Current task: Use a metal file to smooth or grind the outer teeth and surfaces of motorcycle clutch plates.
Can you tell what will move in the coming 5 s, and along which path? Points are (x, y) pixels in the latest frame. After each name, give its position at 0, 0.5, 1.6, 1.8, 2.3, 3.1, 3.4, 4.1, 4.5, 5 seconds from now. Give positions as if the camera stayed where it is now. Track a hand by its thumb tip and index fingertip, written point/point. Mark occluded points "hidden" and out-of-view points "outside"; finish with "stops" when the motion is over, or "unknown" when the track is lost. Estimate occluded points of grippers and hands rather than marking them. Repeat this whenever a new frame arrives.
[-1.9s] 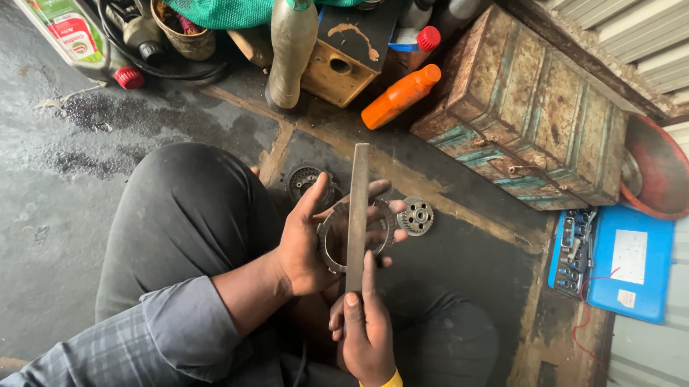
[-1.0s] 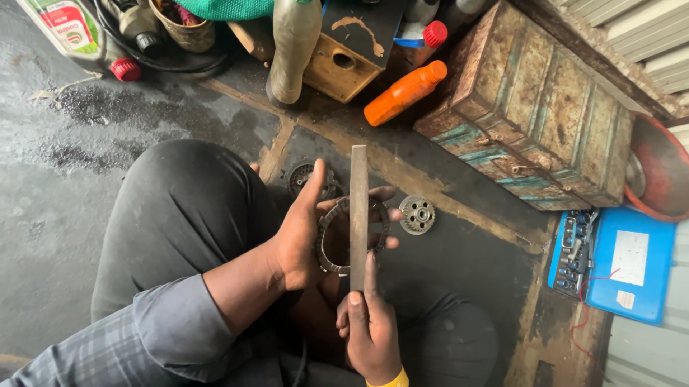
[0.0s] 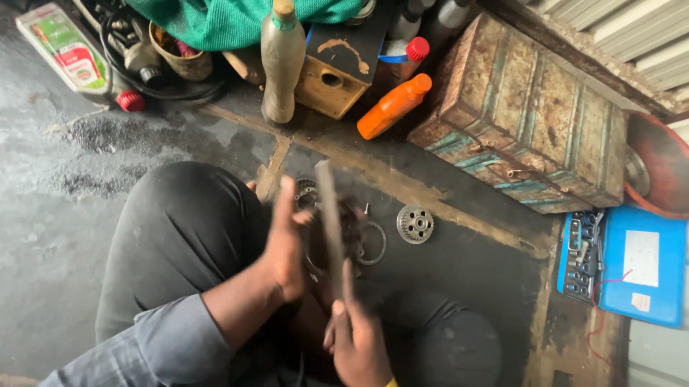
flat metal file with handle: (336, 253) (341, 243) (395, 260) (383, 253) (397, 260) (355, 255) (363, 251) (354, 242) (365, 239) (429, 276)
toothed clutch plate ring: (332, 245) (337, 246) (332, 238) (335, 239) (334, 234) (335, 240) (345, 261) (344, 260) (351, 259) (344, 250)
left hand: (296, 187)/(359, 212) (287, 188)/(350, 197) (277, 170)/(359, 175) (282, 171)/(365, 180) (301, 174)/(369, 185) (292, 166)/(375, 195) (308, 184)/(383, 214) (301, 188)/(372, 219) (334, 206)/(385, 219) (294, 177)/(379, 197)
right hand: (342, 303)/(350, 263) (337, 303)/(345, 263) (376, 297)/(403, 260) (365, 297)/(387, 257) (377, 301)/(400, 264) (357, 303)/(365, 264) (356, 300)/(367, 261) (346, 298)/(351, 275) (356, 291)/(369, 254) (417, 300)/(423, 268)

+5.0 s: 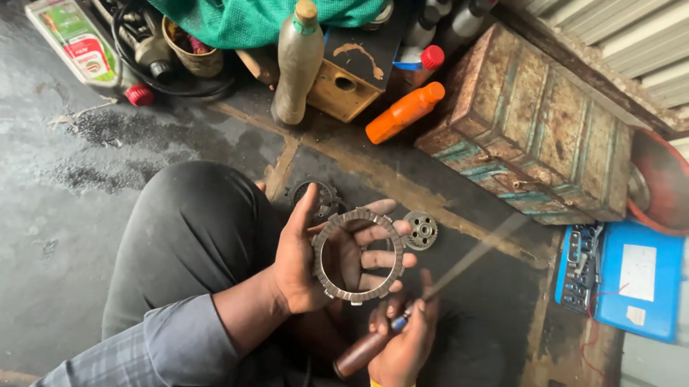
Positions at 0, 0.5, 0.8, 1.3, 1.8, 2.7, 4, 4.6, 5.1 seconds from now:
flat metal file with handle: (439, 285) (420, 291) (422, 287) (324, 255) (323, 268) (366, 255) (372, 248) (367, 276) (401, 257)
toothed clutch plate ring: (358, 256) (352, 235) (349, 232) (353, 251) (352, 247) (340, 233) (351, 265) (348, 268) (391, 275)
left hand: (312, 178)/(397, 204) (303, 171)/(385, 182) (294, 168)/(374, 169) (313, 181)/(390, 206) (280, 179)/(367, 200) (322, 197)/(368, 174) (340, 234)/(379, 236) (343, 240)/(390, 240) (376, 280)/(399, 223)
right hand: (426, 309)/(433, 276) (397, 317)/(363, 315) (405, 333)/(433, 287) (325, 324)/(331, 284) (325, 328)/(329, 293) (351, 311)/(351, 281) (368, 283)/(343, 295) (381, 286)/(361, 281) (374, 302)/(360, 290)

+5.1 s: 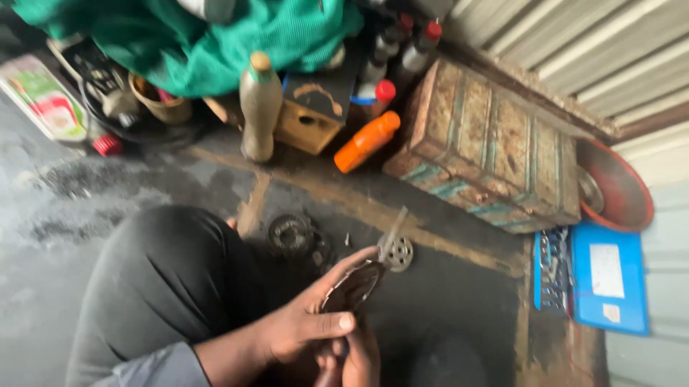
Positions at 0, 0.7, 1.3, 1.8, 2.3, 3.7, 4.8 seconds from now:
flat metal file with handle: (371, 274) (354, 291) (320, 302) (351, 280) (324, 307) (322, 303) (343, 278)
toothed clutch plate ring: (351, 290) (311, 255) (310, 266) (328, 288) (305, 269) (296, 261) (319, 282)
left hand: (334, 296)/(357, 240) (280, 225)/(334, 202) (292, 234)/(351, 241) (307, 251)/(357, 256) (287, 242)/(338, 244) (275, 236)/(327, 233) (296, 244)/(353, 250)
right hand: (350, 322)/(335, 312) (354, 333)/(325, 344) (326, 324)/(307, 348) (341, 310)/(316, 337) (331, 325)/(309, 344) (328, 328)/(315, 356) (336, 318)/(318, 339)

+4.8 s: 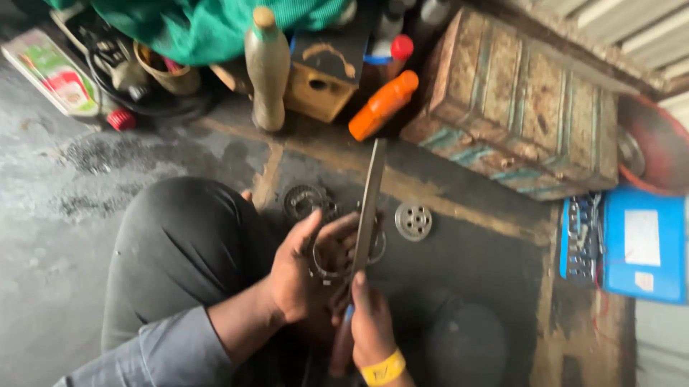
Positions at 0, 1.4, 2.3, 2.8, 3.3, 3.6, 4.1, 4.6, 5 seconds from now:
flat metal file with handle: (363, 245) (369, 245) (336, 270) (376, 258) (325, 271) (324, 276) (359, 263) (366, 258) (336, 272)
toothed clutch plate ring: (339, 247) (342, 255) (337, 241) (354, 249) (339, 249) (334, 253) (341, 248) (347, 256) (345, 262)
left hand: (315, 209)/(374, 216) (317, 212)/(369, 220) (316, 203)/(371, 210) (328, 208)/(381, 221) (288, 199)/(365, 217) (283, 203)/(364, 221) (291, 206)/(356, 227) (305, 204)/(373, 233) (303, 204)/(372, 232)
right hand: (357, 283)/(339, 303) (361, 275)/(343, 297) (338, 314)/(333, 304) (368, 287)/(344, 307) (363, 317)/(346, 345) (358, 291)/(337, 320) (362, 287)/(347, 331) (372, 274)/(342, 307) (352, 294)/(338, 341)

